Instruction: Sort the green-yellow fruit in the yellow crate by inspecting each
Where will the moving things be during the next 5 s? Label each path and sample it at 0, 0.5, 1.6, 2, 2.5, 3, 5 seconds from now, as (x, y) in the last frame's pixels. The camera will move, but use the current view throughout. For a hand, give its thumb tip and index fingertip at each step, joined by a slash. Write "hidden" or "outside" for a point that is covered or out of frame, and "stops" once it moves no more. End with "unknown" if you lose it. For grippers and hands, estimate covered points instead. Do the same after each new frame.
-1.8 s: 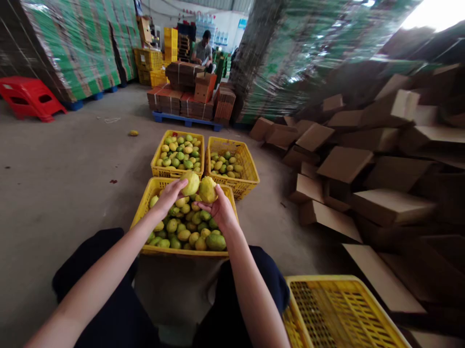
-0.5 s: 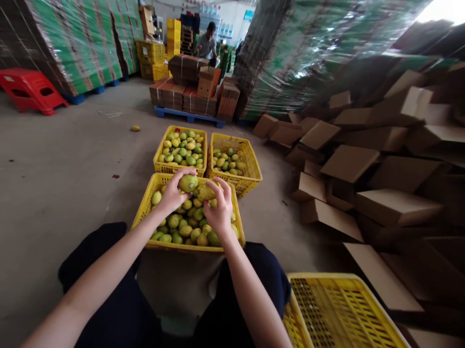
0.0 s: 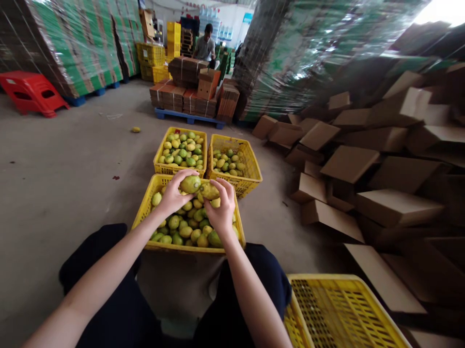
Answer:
yellow-green lemon: (190, 184) (190, 188) (189, 189) (188, 190) (172, 187) (151, 178) hidden
blemished yellow lemon: (209, 191) (214, 198) (219, 196) (218, 197) (201, 212) (196, 164) hidden
left hand: (197, 193)/(199, 176) (190, 175)/(196, 182) (186, 178)/(192, 167) (186, 180)/(191, 168) (165, 180)/(170, 173) (144, 172)/(148, 168) (172, 267)/(178, 243)
right hand: (208, 197)/(208, 182) (219, 187)/(213, 187) (229, 187)/(223, 180) (227, 188)/(221, 181) (204, 200)/(206, 200) (199, 152)/(197, 155) (225, 203)/(221, 204)

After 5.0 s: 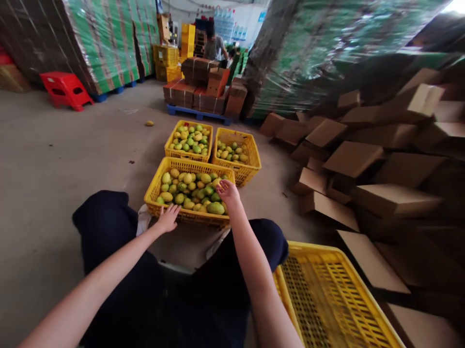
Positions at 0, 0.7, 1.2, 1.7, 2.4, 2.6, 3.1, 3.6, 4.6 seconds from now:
large pale yellow-green lemon: hidden hidden hidden hidden (196, 185) (190, 156) (161, 155) (171, 159) (195, 168)
left hand: (178, 224)/(183, 209) (176, 220)/(181, 209) (188, 213)/(184, 216) (207, 197)/(203, 194) (194, 183)/(194, 186) (185, 153)/(196, 158) (157, 149)/(164, 147) (165, 154)/(171, 153) (190, 158)/(199, 161)
right hand: (223, 178)/(220, 179) (215, 202)/(219, 205) (209, 206)/(213, 209) (201, 206)/(201, 214) (207, 205)/(207, 209) (205, 204)/(206, 207) (213, 194)/(217, 199) (198, 195)/(198, 188) (224, 157)/(217, 166)

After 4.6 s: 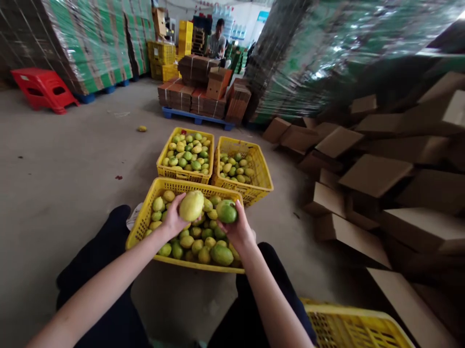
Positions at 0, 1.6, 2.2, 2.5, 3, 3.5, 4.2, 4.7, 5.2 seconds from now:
large pale yellow-green lemon: (191, 206) (192, 217) (205, 213) (218, 205) (211, 208) (218, 214) (207, 219) (233, 211) (251, 212)
small green lemon: (227, 212) (198, 201) (189, 190) (195, 195) (190, 198) (177, 201) (187, 213) (184, 214) hidden
left hand: (184, 191)/(197, 195) (189, 200)/(196, 201) (197, 192)/(191, 179) (198, 204)/(193, 182) (185, 183)/(190, 187) (173, 191)/(181, 186) (186, 195)/(188, 200) (184, 202)/(188, 204) unknown

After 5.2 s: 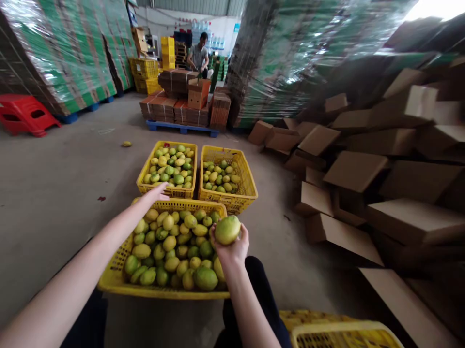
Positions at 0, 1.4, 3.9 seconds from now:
right hand: (238, 223)/(227, 220) (201, 267)/(199, 252) (188, 243)/(195, 229)

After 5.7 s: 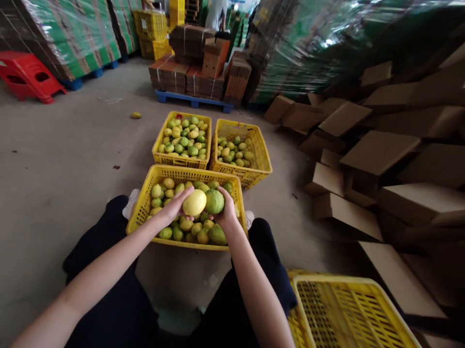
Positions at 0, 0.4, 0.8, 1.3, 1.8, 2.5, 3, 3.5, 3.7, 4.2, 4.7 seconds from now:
smooth yellow lemon: (194, 203) (190, 191) (183, 190) (181, 200) (180, 188) (176, 190) (184, 190) (177, 190) (177, 192) (177, 187) (186, 179)
bumpy green lemon: (214, 202) (215, 199) (216, 196) (208, 199) (206, 196) (210, 195) (209, 199) (208, 194) (206, 193) (207, 193) (209, 189)
left hand: (195, 187)/(200, 196) (185, 179)/(193, 177) (180, 176)/(190, 177) (183, 181)/(187, 188) (177, 174)/(181, 178) (172, 175)/(182, 175) (181, 176)/(186, 177) (176, 175)/(184, 176) (175, 181)/(181, 177) (174, 179)/(180, 176) (183, 175)/(190, 174)

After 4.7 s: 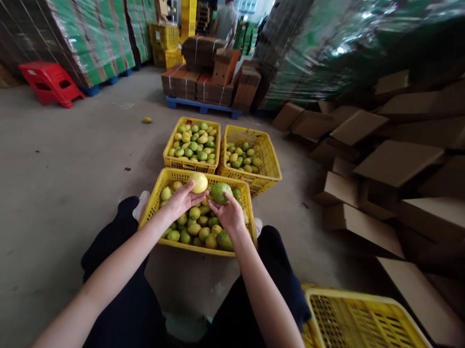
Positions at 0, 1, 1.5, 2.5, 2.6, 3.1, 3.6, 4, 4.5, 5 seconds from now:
smooth yellow lemon: (198, 183) (195, 186) (193, 187) (198, 190) (199, 191) (200, 187) (199, 192) (199, 194) (196, 196) (195, 194)
bumpy green lemon: (221, 193) (221, 197) (218, 195) (227, 200) (225, 200) (223, 199) (224, 199) (222, 198) (220, 201) (219, 203)
left hand: (196, 180)/(201, 178) (196, 202)/(198, 167) (194, 187)/(197, 172) (200, 187)/(201, 182) (200, 188)/(203, 182) (197, 181)/(201, 178) (208, 206)/(201, 176) (205, 208)/(199, 181) (197, 209)/(195, 184) (189, 202)/(197, 174)
right hand: (221, 192)/(221, 190) (215, 211)/(230, 188) (215, 205)/(220, 187) (223, 198)/(228, 191) (224, 197)/(227, 192) (219, 200)/(224, 191) (214, 207)/(225, 189) (212, 207)/(227, 186) (216, 210)/(219, 192) (212, 209)/(226, 193)

